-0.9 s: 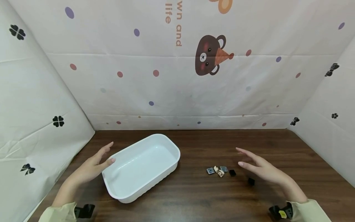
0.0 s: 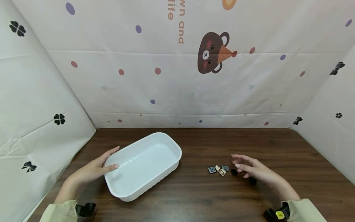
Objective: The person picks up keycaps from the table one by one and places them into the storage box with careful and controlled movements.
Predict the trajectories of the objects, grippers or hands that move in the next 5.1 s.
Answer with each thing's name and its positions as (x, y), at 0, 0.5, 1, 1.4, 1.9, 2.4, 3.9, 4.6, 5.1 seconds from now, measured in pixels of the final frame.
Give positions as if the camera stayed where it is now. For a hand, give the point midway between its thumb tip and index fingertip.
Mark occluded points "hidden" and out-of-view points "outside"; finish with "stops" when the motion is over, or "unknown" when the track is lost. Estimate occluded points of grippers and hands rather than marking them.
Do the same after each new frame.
white plastic storage box: (143, 166) (143, 166) (143, 165) (143, 165) (145, 167) (150, 168) (161, 174) (165, 175) (166, 176)
black keycap: (234, 172) (234, 172) (234, 172) (233, 173) (232, 172) (228, 169) (207, 165) (194, 162) (173, 171)
right hand: (237, 161) (234, 168) (234, 172) (234, 173) (233, 172) (230, 170) (208, 165) (195, 163) (195, 161)

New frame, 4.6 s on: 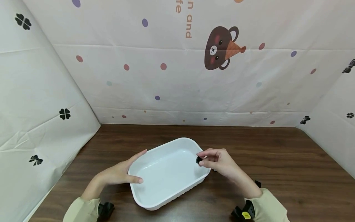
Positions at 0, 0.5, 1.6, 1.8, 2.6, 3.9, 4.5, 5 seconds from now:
black keycap: (199, 160) (177, 168) stops
right hand: (200, 161) (200, 160) (206, 157) (208, 157) (211, 155) (223, 153) (227, 158) (227, 163)

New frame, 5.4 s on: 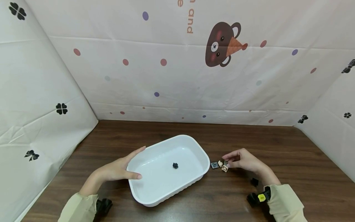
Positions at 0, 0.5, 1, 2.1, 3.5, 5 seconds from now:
gray keycap: (226, 163) (226, 163) (224, 160) (206, 156) (183, 159) (182, 170)
right hand: (227, 164) (227, 166) (225, 159) (207, 156) (184, 160) (181, 161)

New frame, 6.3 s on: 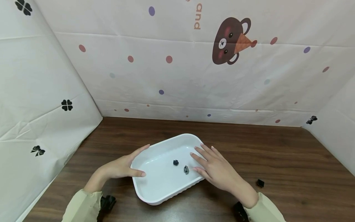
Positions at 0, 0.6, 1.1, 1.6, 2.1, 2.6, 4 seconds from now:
right hand: (193, 163) (205, 158) unknown

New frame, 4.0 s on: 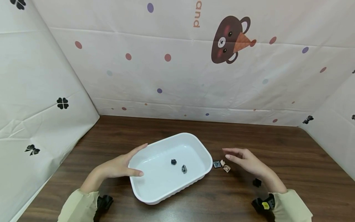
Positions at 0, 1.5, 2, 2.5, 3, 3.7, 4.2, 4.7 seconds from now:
right hand: (227, 154) (227, 165) (227, 167) (228, 170) (229, 170) (229, 169) (228, 167) (228, 165)

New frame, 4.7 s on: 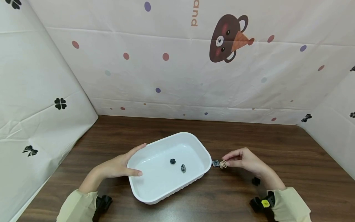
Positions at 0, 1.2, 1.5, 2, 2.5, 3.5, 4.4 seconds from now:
beige keycap: (224, 164) (221, 159) (220, 158) (217, 157) (213, 157) (207, 158) (202, 156)
right hand: (227, 164) (225, 158) (224, 157) (221, 156) (215, 157) (209, 156) (204, 156)

